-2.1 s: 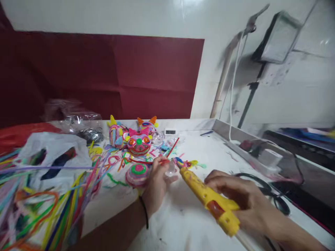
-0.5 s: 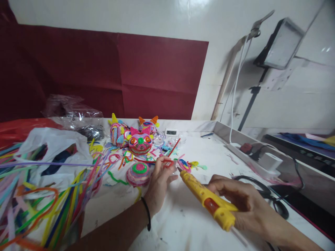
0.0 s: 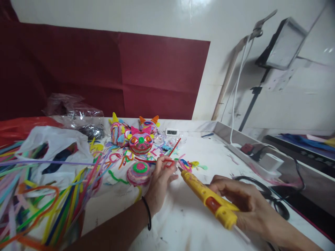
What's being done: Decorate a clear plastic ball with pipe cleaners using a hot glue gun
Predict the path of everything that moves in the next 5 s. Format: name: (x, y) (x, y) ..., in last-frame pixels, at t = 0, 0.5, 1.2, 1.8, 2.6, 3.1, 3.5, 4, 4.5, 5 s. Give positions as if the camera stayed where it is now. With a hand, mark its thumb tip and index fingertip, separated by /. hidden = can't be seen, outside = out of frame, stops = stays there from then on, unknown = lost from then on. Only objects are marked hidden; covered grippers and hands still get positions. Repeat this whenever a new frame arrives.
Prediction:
yellow hot glue gun: (209, 198) (211, 196) (213, 195) (213, 196) (214, 195) (214, 194) (215, 194) (216, 192) (216, 192) (217, 195)
right hand: (216, 215)/(209, 201) (219, 214)/(210, 199) (220, 212)/(212, 199) (220, 210)/(215, 200) (222, 212)/(216, 200) (224, 213)/(216, 200) (226, 212)/(218, 201) (227, 213)/(217, 198) (229, 212)/(217, 200) (227, 215)/(213, 194)

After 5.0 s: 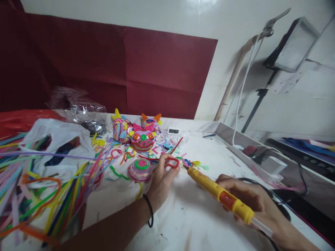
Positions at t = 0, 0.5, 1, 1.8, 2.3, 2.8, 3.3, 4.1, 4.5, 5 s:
yellow hot glue gun: (221, 195) (222, 200) (217, 206) (214, 211) (206, 225) (213, 226) stops
decorated clear plastic ball: (173, 165) (173, 165) (173, 165) (170, 163) (169, 162) (187, 166) (191, 168) (197, 168) stops
long red pipe cleaner: (168, 158) (168, 159) (168, 159) (166, 158) (166, 157) (173, 157) (176, 159) (181, 158) (181, 159) (180, 160)
left hand: (177, 166)/(174, 160) (177, 166)/(175, 161) (177, 167)/(175, 162) (174, 162)/(171, 159) (173, 161)/(169, 157) (179, 163)/(177, 159) (182, 167)/(179, 161) (187, 166)/(181, 154) (187, 167)/(182, 156) (187, 169)/(181, 159)
right hand: (231, 215)/(216, 194) (223, 209)/(215, 196) (226, 219)/(219, 192) (228, 224)/(221, 201) (217, 238)/(208, 220) (192, 177)/(187, 156) (197, 177)/(190, 160) (201, 177)/(195, 159) (199, 177)/(196, 160) (198, 179)/(195, 161)

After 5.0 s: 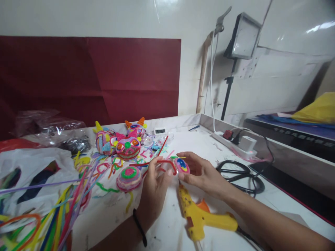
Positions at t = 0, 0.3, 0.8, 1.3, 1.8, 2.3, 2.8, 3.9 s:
decorated clear plastic ball: (177, 167) (178, 168) (178, 169) (178, 169) (179, 168) (179, 167) (180, 161) (178, 170)
long red pipe cleaner: (162, 162) (162, 162) (161, 164) (161, 164) (161, 163) (162, 162) (164, 137) (153, 162)
left hand: (169, 169)/(164, 160) (168, 169)/(162, 159) (171, 172)/(163, 161) (172, 174)/(163, 160) (173, 175)/(162, 159) (174, 174)/(161, 157) (170, 173)/(160, 161) (174, 175)/(166, 164)
right hand: (178, 176)/(177, 159) (178, 177)/(177, 160) (177, 175)/(176, 161) (177, 176)/(178, 158) (178, 176)/(179, 157) (179, 174)/(181, 155) (186, 164)/(186, 148) (179, 180)/(180, 157)

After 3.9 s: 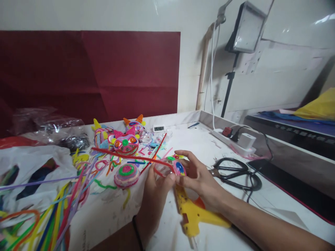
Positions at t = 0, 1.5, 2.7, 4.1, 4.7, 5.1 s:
decorated clear plastic ball: (174, 168) (173, 168) (173, 170) (175, 166) (183, 153) (184, 156)
long red pipe cleaner: (149, 160) (146, 162) (149, 170) (150, 159) (160, 141) (167, 148)
left hand: (171, 173)/(163, 161) (173, 173)/(167, 159) (172, 173)/(166, 157) (179, 179)/(160, 151) (164, 172)/(170, 175) (165, 172)/(182, 166)
right hand: (174, 178)/(176, 155) (176, 182)/(178, 153) (181, 188)/(175, 155) (181, 180)/(180, 150) (193, 161)/(190, 138) (195, 165)/(188, 138)

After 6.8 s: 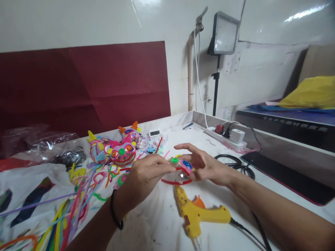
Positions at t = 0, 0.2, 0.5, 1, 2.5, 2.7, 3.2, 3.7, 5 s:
long red pipe cleaner: (176, 169) (177, 170) (177, 171) (179, 173) (174, 175) (175, 175) (172, 176) (172, 174) (170, 168)
left hand: (168, 169)/(179, 172) (168, 169)/(178, 173) (168, 169)/(179, 174) (168, 172)/(178, 178) (159, 171)/(173, 179) (159, 171)/(173, 178) (159, 171)/(171, 179) (158, 171)/(170, 179) (162, 167)/(169, 172)

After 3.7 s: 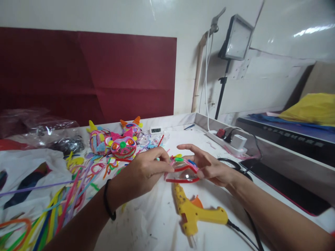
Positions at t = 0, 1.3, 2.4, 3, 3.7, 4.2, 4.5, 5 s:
decorated clear plastic ball: hidden (184, 166) (183, 165) (184, 162) (184, 156) (181, 158) (178, 160) (177, 161)
long red pipe cleaner: (176, 170) (174, 164) (173, 163) (170, 157) (160, 141) (161, 136) (157, 139) (155, 143)
left hand: (163, 166)/(173, 175) (166, 163)/(173, 168) (163, 162)/(170, 165) (161, 156)/(164, 149) (175, 180)/(180, 177) (196, 168)/(191, 162) (191, 168)/(189, 166) (190, 170)/(187, 166)

